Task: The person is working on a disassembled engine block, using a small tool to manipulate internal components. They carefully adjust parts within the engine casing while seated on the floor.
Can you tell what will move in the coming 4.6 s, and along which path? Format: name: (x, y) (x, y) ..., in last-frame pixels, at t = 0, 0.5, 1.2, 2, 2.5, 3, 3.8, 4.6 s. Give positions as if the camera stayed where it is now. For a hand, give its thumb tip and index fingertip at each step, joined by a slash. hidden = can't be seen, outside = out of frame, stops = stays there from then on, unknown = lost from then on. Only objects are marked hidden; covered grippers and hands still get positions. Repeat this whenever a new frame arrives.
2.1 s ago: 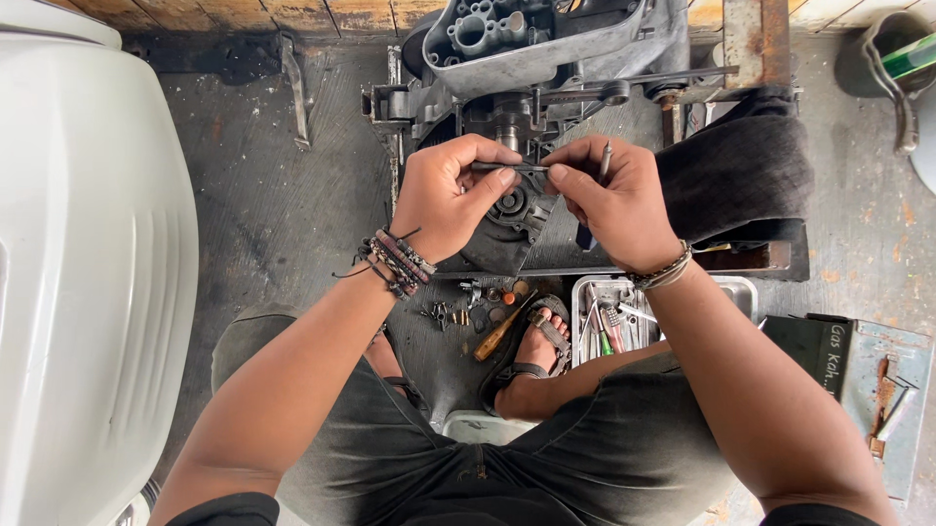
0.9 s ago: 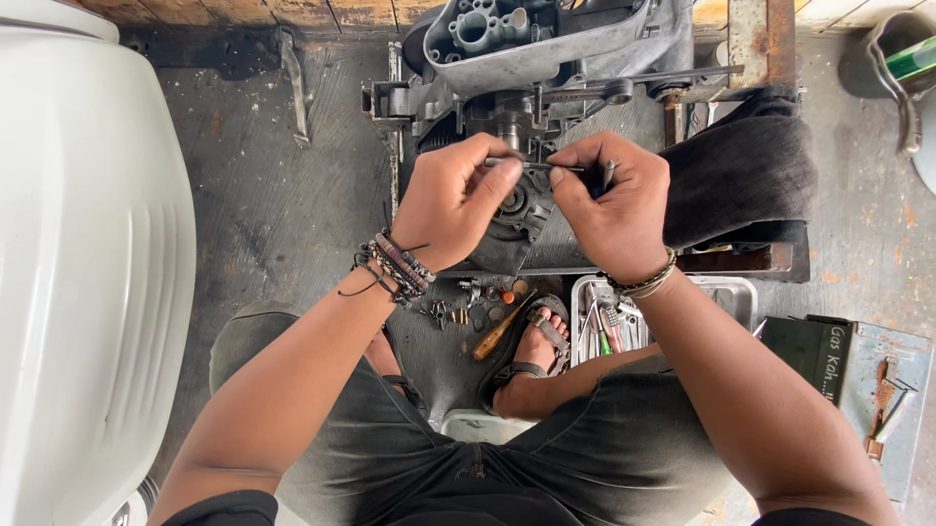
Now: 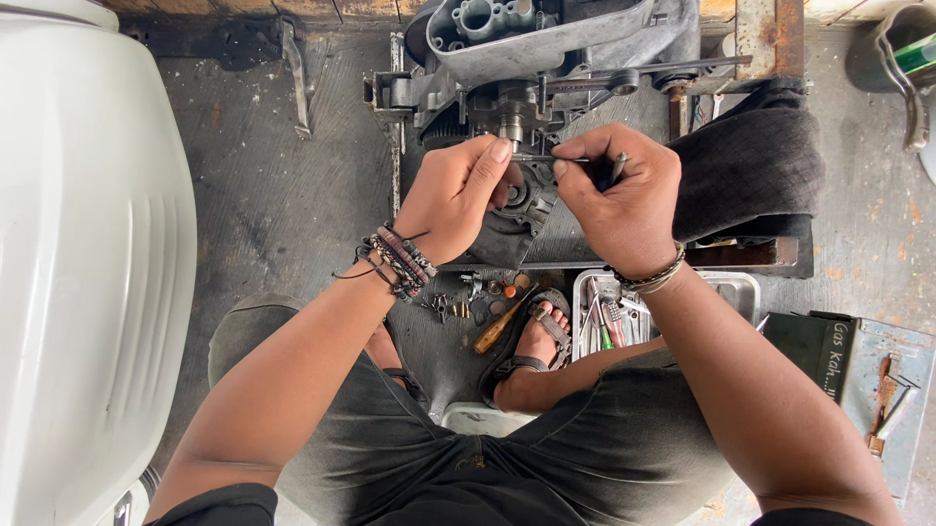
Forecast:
small dark-handled screwdriver: (616, 172) (608, 175) (607, 173) (599, 173) (591, 185) (595, 179) (583, 162) (569, 154)
left hand: (497, 139)/(517, 180) (503, 150)/(508, 186) (503, 142)/(512, 185) (503, 145)/(507, 177) (499, 144)/(512, 190) (510, 150)/(513, 180) (495, 153)/(512, 171) (496, 136)/(506, 155)
right hand: (563, 158)/(560, 150) (559, 166)/(555, 157) (558, 163)/(558, 156) (556, 167)/(547, 159) (555, 169)/(551, 166) (554, 172)/(553, 166) (553, 172)/(548, 158) (541, 158)/(533, 146)

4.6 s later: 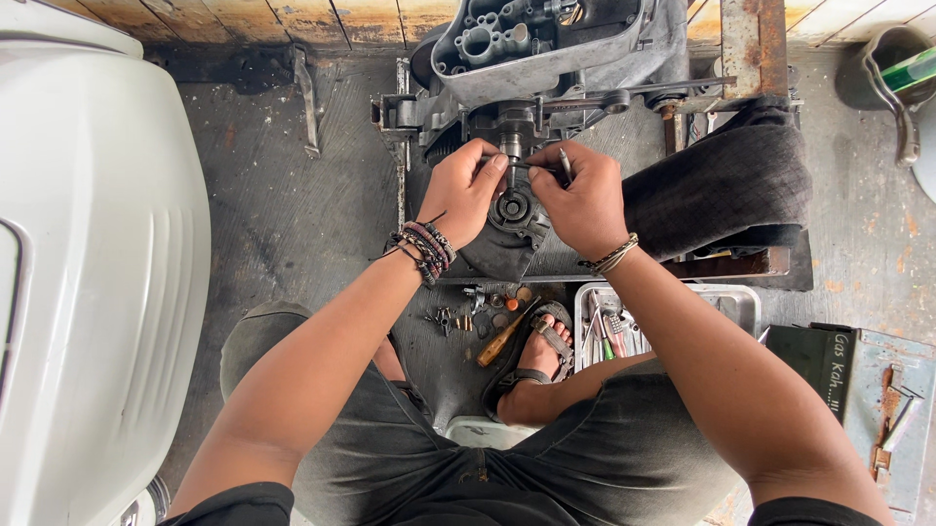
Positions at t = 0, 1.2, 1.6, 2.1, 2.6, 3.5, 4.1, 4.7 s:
left hand: (497, 152)/(507, 170) (495, 145)/(496, 188) (498, 156)/(505, 177) (495, 144)/(499, 188) (497, 152)/(506, 170) (500, 161)/(508, 172) (496, 146)/(500, 185) (491, 145)/(495, 186)

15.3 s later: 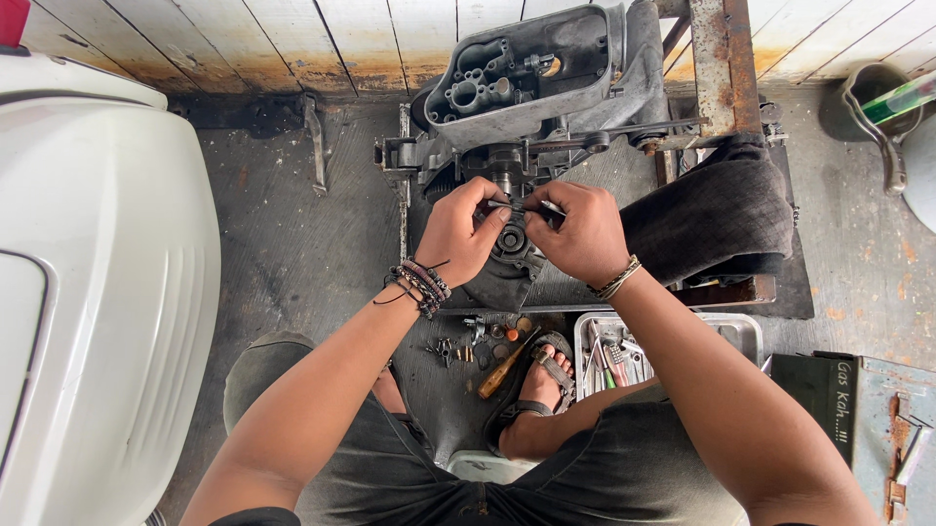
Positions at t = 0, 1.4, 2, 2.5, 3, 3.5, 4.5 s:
left hand: (506, 201)/(505, 201) (499, 199)/(502, 212) (501, 207)/(504, 212) (499, 200)/(505, 217) (500, 201)/(498, 228) (503, 206)/(506, 208) (504, 208)/(507, 200)

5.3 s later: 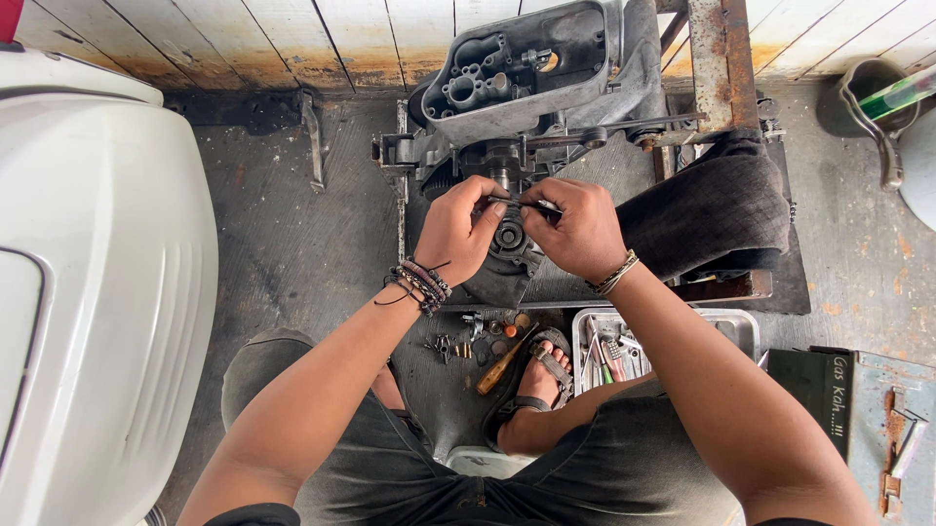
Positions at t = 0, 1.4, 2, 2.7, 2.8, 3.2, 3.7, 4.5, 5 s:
left hand: (500, 197)/(505, 194) (496, 194)/(500, 212) (495, 193)/(496, 218) (492, 189)/(498, 220) (492, 189)/(495, 222) (498, 198)/(502, 208) (505, 206)/(505, 205) (502, 199)/(501, 207) (495, 193)/(495, 215)

